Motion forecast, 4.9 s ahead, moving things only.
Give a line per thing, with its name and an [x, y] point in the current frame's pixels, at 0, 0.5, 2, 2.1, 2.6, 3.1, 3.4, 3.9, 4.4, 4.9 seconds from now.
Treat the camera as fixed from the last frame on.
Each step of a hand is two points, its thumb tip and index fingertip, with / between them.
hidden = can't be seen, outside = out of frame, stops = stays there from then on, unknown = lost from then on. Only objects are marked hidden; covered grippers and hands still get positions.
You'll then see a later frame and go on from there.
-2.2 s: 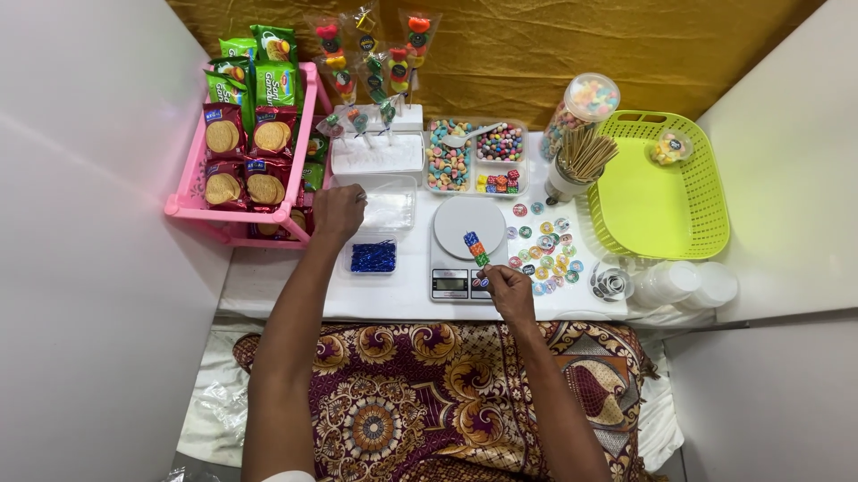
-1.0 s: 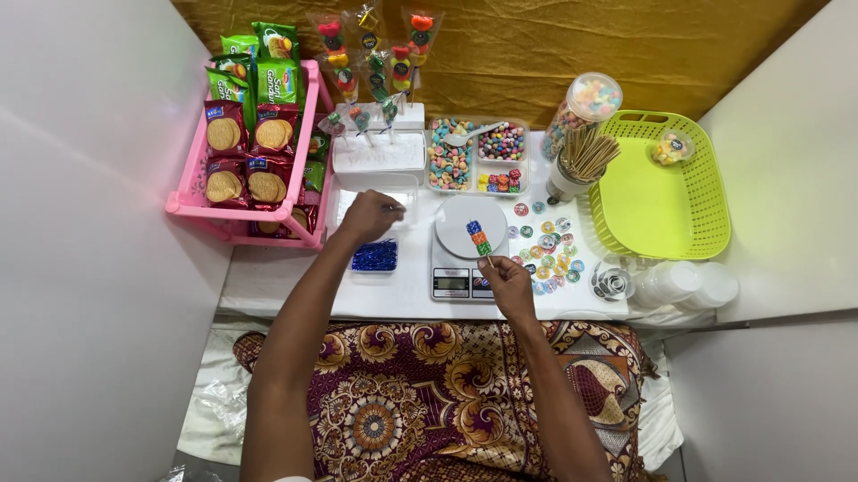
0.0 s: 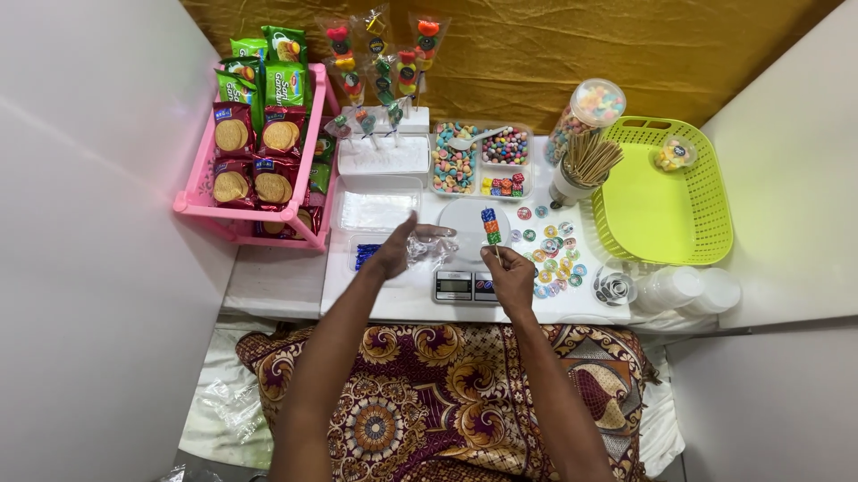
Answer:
skewer with blue, orange and green candies: [492, 228] [501, 221] [482, 229] [480, 231] [476, 236] stops
small clear plastic bag: [432, 248] [458, 246] [427, 231] [427, 229] [428, 227] [428, 225] [427, 225] [426, 223] [429, 224] [433, 226]
left hand: [413, 206]/[450, 228] [423, 260]/[465, 226] [424, 219]/[428, 219] [423, 217]/[427, 217] [426, 216]/[426, 215] [428, 216]/[428, 217] [431, 216]/[429, 218] [432, 214]/[428, 216] [436, 218]/[429, 219] [433, 217]/[435, 218]

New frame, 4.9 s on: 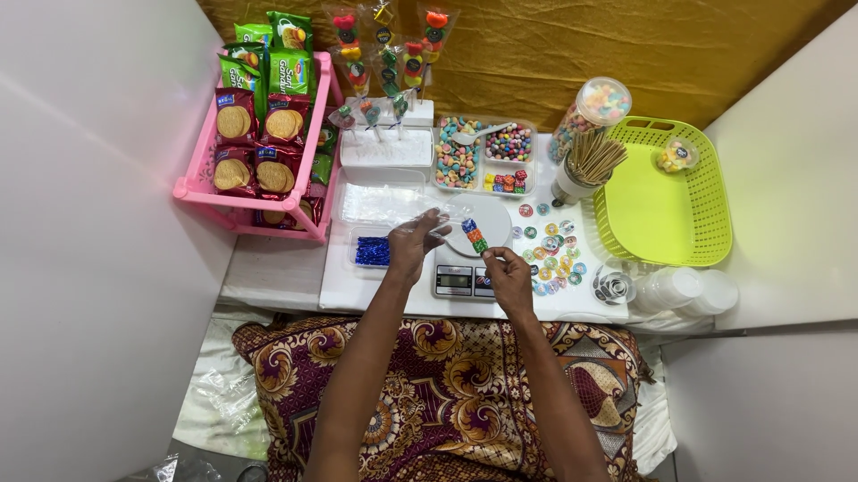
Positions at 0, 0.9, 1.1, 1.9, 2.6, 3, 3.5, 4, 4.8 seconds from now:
skewer with blue, orange and green candies: [475, 237] [469, 240] [468, 241] [464, 245] [461, 236] [455, 231] [446, 227] [437, 226] [433, 222]
small clear plastic bag: [434, 221] [434, 223] [434, 225] [445, 229] [457, 229] [456, 230] [451, 227] stops
left hand: [435, 212]/[436, 213] [444, 217]/[437, 216] [446, 219]/[439, 217] [463, 242]/[452, 233] [466, 238]/[455, 237] stops
right hand: [486, 255]/[481, 257] [482, 257]/[477, 258] [483, 258]/[477, 260] [483, 260]/[476, 261] [492, 259]/[488, 256] [491, 260]/[486, 253] [488, 257]/[486, 251] [500, 256]/[498, 252] [486, 260]/[487, 258]

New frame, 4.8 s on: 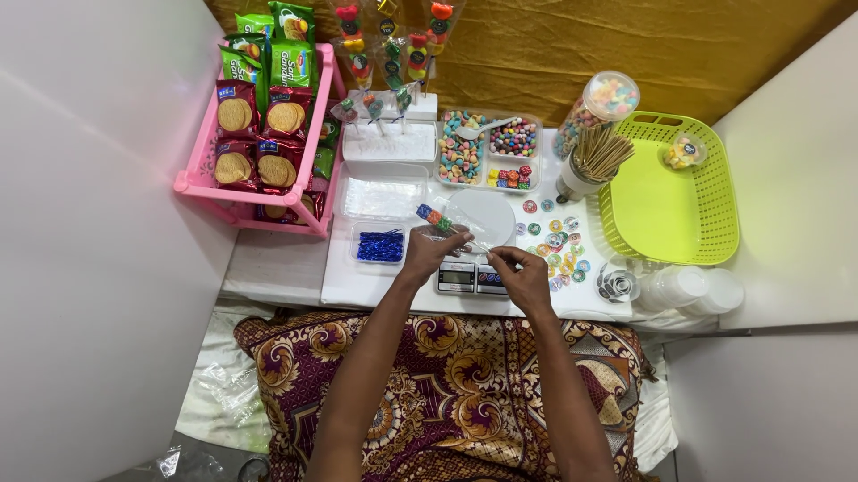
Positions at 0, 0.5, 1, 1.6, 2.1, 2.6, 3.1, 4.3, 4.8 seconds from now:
skewer with blue, orange and green candies: [436, 218] [435, 218] [434, 216] [430, 215] [437, 215] [447, 220] [454, 214] [462, 203] [463, 200]
small clear plastic bag: [448, 224] [447, 223] [448, 222] [447, 223] [444, 218] [449, 221] [457, 215] [463, 204] [465, 203]
left hand: [472, 237]/[462, 233] [471, 237]/[463, 234] [472, 237]/[465, 233] [467, 233]/[460, 231] [473, 236]/[464, 240] [476, 244]/[467, 253] [473, 246]/[463, 244] [465, 224]/[464, 229] [466, 224]/[466, 224]
right hand: [489, 257]/[490, 255] [495, 253]/[493, 253] [493, 253]/[491, 252] [498, 244]/[496, 237] [458, 230]/[465, 219] [464, 237]/[466, 236] [469, 232]/[469, 231] [472, 220]/[472, 225] [473, 222]/[473, 220]

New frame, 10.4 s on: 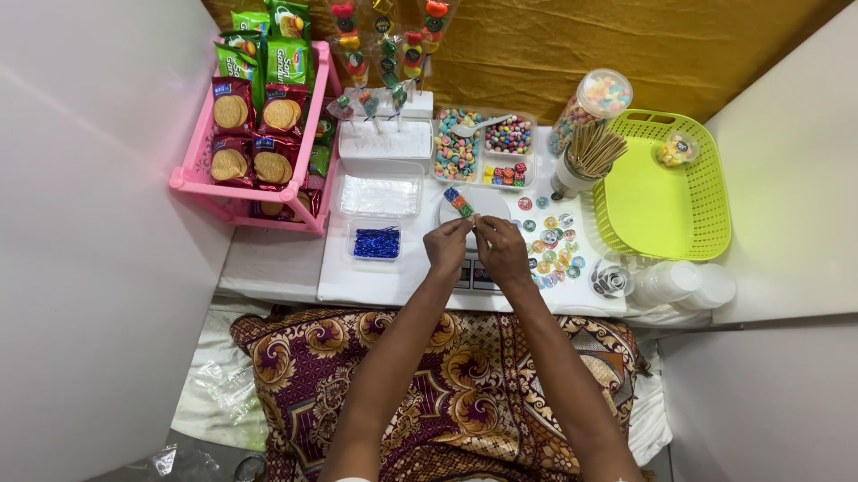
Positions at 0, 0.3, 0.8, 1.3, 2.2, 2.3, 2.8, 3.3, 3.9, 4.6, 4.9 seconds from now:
left hand: [473, 218]/[470, 220] [473, 215]/[472, 219] [482, 210]/[478, 214] [486, 206]/[480, 209] [475, 196]/[455, 192] [464, 183]/[450, 178] [452, 183]/[447, 176] [412, 190]/[411, 185] [378, 230]/[380, 223] [370, 239]/[371, 238] [373, 237]/[373, 237]
right hand: [475, 225]/[472, 221] [474, 221]/[474, 215] [483, 215]/[478, 211] [482, 215]/[477, 212] [487, 218]/[487, 211] [483, 220]/[484, 212] [480, 220]/[477, 214] [487, 221]/[485, 212] stops

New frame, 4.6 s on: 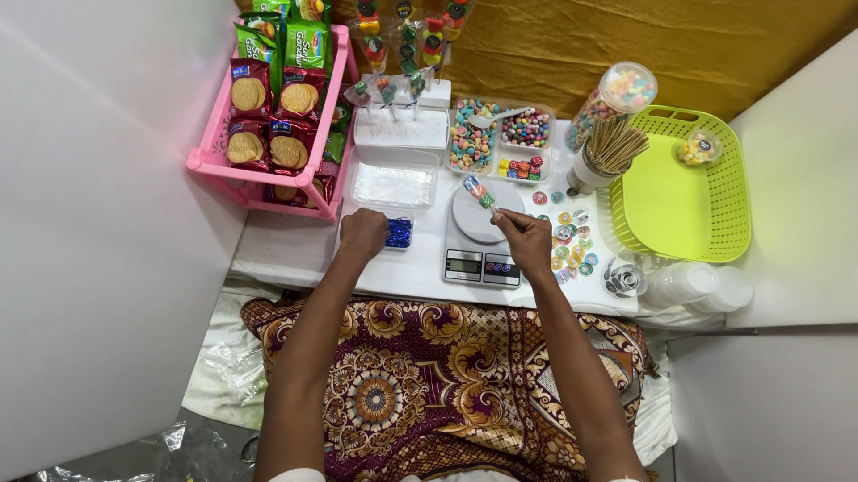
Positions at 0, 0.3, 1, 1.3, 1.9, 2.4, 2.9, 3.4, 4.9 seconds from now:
blue twist tie: hidden hidden [392, 217] [388, 222] [386, 222] [386, 222] [383, 213] [382, 218] [495, 199]
left hand: [380, 231]/[381, 230] [383, 229]/[383, 229] [382, 222]/[379, 222] [380, 227]/[381, 227] [380, 226]/[386, 222] [380, 225]/[382, 221] [372, 213]/[375, 211] [373, 218]/[378, 215] [485, 208]/[485, 211]

